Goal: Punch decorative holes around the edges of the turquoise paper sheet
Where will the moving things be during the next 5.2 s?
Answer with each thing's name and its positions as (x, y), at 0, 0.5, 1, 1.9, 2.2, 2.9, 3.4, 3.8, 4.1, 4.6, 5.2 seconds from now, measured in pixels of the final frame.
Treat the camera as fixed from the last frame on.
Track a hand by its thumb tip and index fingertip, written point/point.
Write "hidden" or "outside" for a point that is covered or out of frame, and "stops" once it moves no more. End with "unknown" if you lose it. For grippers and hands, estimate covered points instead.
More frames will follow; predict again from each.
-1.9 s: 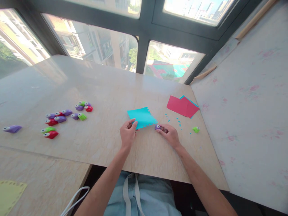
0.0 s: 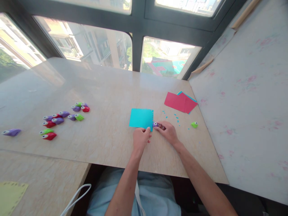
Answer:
left hand: (150, 128)/(150, 135) (150, 127)/(150, 135) (144, 129)/(146, 122) (144, 126)/(141, 128) (147, 131)/(143, 130) (150, 130)/(146, 128) (144, 125)/(147, 122) (140, 126)/(145, 123) (145, 130)/(145, 129) (145, 130)/(145, 131) (146, 131)/(146, 132)
right hand: (155, 127)/(155, 124) (155, 127)/(156, 124) (156, 128)/(157, 120) (161, 133)/(159, 130) (159, 130)/(158, 125) (155, 127)/(154, 122) stops

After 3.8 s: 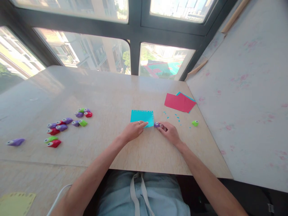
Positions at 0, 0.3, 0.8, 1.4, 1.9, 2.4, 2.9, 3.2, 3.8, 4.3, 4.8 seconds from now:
left hand: (143, 128)/(147, 124) (148, 131)/(148, 130) (149, 132)/(149, 132) (149, 132)/(149, 133) (149, 132)/(149, 133) (149, 133)/(149, 133) (149, 133)/(149, 133) (150, 133)/(150, 132) (153, 133)/(153, 132) (153, 133)/(152, 133) (153, 133)/(151, 134)

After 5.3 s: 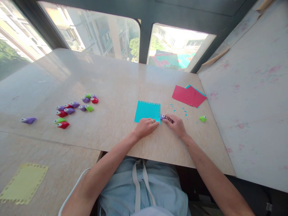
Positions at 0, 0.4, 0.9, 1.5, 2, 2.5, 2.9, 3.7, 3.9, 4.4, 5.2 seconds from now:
left hand: (157, 124)/(155, 126) (157, 124)/(154, 126) (157, 125)/(154, 126) (157, 124)/(154, 126) (157, 124)/(155, 125) (160, 126)/(158, 126) (161, 126)/(158, 127) (152, 118)/(153, 116) stops

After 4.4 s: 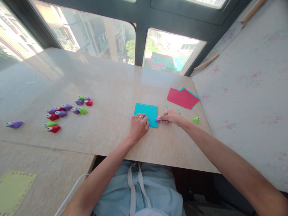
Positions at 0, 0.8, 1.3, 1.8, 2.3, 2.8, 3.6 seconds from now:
purple craft punch: (158, 120) (159, 120) (158, 120) (161, 119) (169, 122) (172, 122) (197, 124)
right hand: (156, 119)/(162, 121) (156, 119)/(162, 121) (158, 116)/(163, 121) (160, 122)/(159, 118) (169, 124)/(168, 121) (172, 124)/(172, 122) (196, 126)/(197, 124)

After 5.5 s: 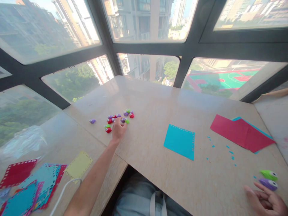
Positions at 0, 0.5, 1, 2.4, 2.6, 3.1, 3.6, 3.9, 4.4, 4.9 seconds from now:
green craft punch: (127, 121) (126, 120) (127, 121) (192, 150) (194, 152) (201, 158) (207, 164) (209, 163) (204, 159) (205, 160)
left hand: (124, 123)/(123, 117) (127, 121)/(126, 119) (129, 121)/(128, 120) (192, 152)/(192, 150) (196, 153)/(196, 152) (200, 159)/(204, 158) (196, 162)/(196, 150) (191, 158)/(192, 149) (192, 157)/(192, 152) (186, 152)/(192, 149)

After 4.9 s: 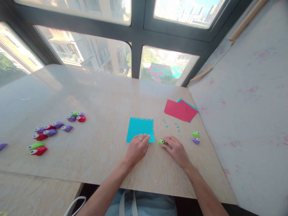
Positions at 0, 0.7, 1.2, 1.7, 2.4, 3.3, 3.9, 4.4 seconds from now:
green craft punch: (162, 142) (156, 139) stops
left hand: (147, 142)/(152, 137) (149, 145)/(152, 144) (148, 144)/(152, 143) (149, 145)/(152, 144) (150, 146)/(152, 144) (150, 146)/(152, 144) (152, 146)/(154, 144) (153, 147)/(156, 145)
right hand: (161, 144)/(160, 140) (156, 141)/(155, 135) (156, 141)/(155, 137) stops

